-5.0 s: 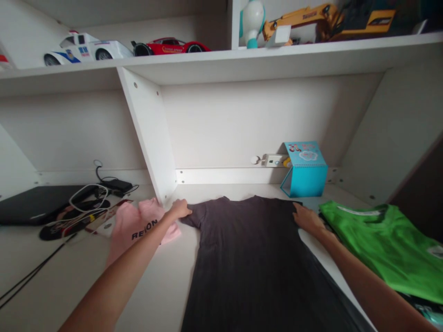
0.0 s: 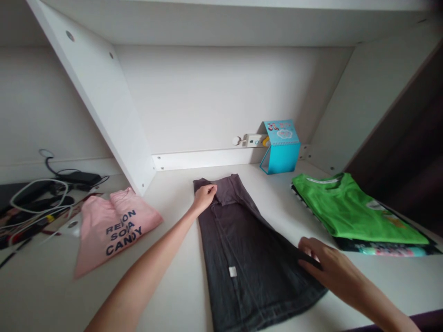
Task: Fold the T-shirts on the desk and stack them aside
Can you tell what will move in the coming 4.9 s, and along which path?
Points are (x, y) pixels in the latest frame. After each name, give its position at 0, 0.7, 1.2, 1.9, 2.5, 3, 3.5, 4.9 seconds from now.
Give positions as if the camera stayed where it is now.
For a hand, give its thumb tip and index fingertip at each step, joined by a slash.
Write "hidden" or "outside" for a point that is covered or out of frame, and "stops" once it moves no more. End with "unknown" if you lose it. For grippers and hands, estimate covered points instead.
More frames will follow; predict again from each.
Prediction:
dark gray printed T-shirt: (244, 245) (240, 244) (239, 235) (245, 248) (249, 237) (237, 218) (243, 187) (248, 225)
left hand: (216, 188)/(219, 187) (230, 190)/(229, 183) (252, 192)/(239, 177) outside/(258, 314) (221, 215)/(223, 217) (210, 194)/(209, 192) (213, 171)/(214, 166) (219, 221)/(214, 206)
right hand: (303, 257)/(301, 255) (276, 255)/(262, 237) (262, 281)/(263, 247) (298, 327)/(286, 283) (274, 212)/(268, 214) (249, 190)/(250, 187) (267, 168)/(267, 163) (267, 225)/(265, 210)

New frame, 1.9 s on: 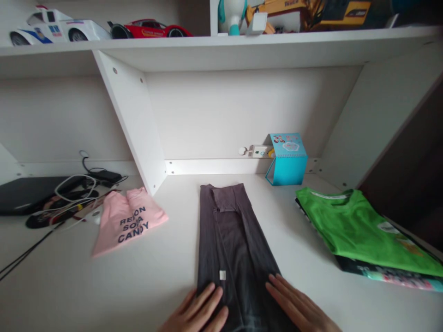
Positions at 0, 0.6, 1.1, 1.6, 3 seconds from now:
dark gray printed T-shirt: (234, 247) (238, 237) (234, 223) (239, 193) (243, 231)
left hand: outside/(236, 305) (216, 216)/(219, 219) (212, 198)/(212, 196) (215, 177)/(217, 173) (217, 224)/(215, 210)
right hand: outside/(269, 286) (267, 220)/(262, 221) (250, 198)/(252, 196) (266, 177)/(266, 173) (264, 233)/(264, 219)

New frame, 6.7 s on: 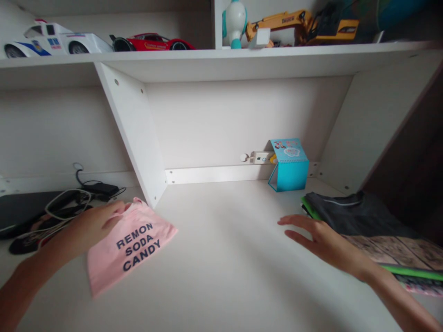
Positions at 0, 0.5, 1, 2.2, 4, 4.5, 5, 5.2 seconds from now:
pink T-shirt with lettering: (132, 244) (175, 263) (176, 259) (231, 276) (227, 209) (236, 230) (239, 267) (233, 254)
left hand: (120, 213)/(124, 216) (198, 317)/(198, 331) (172, 198)/(170, 191) (191, 268)/(205, 251) (145, 139)/(141, 139) unknown
right hand: (286, 231)/(278, 225) (223, 300)/(222, 283) (284, 197)/(275, 195) (276, 245)/(262, 232) (309, 124)/(301, 123) (337, 260)/(322, 241) (253, 225)/(252, 215) (252, 219)/(253, 206)

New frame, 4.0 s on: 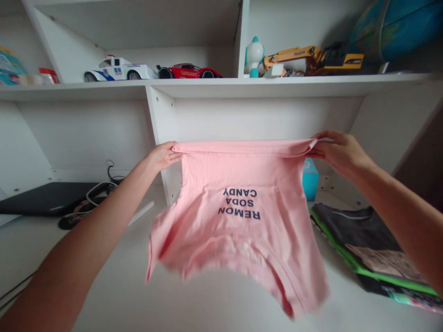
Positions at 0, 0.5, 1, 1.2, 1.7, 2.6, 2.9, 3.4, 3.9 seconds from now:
pink T-shirt with lettering: (239, 207) (245, 231) (246, 265) (240, 254) (238, 245) (237, 238) stops
right hand: (315, 140)/(308, 139) (338, 261)/(325, 244) (262, 227)/(260, 219) (260, 224)/(262, 212) (259, 217)/(261, 206) stops

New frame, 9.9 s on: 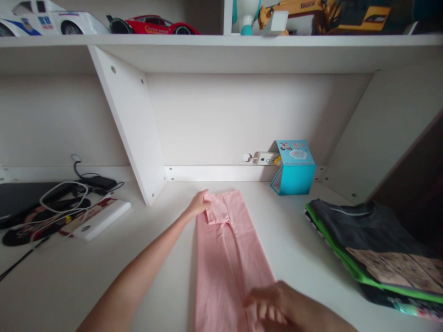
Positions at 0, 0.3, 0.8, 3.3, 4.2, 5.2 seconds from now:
pink T-shirt with lettering: (230, 258) (233, 259) (229, 252) (242, 266) (229, 236) (236, 251)
left hand: (208, 203)/(209, 189) (202, 203)/(207, 193) (201, 208)/(205, 198) (204, 246)/(197, 260) unknown
right hand: (256, 322)/(248, 325) (241, 214)/(236, 205) (235, 206)/(237, 197) (272, 250)/(272, 261) (244, 207)/(247, 206) (260, 253)/(250, 241)

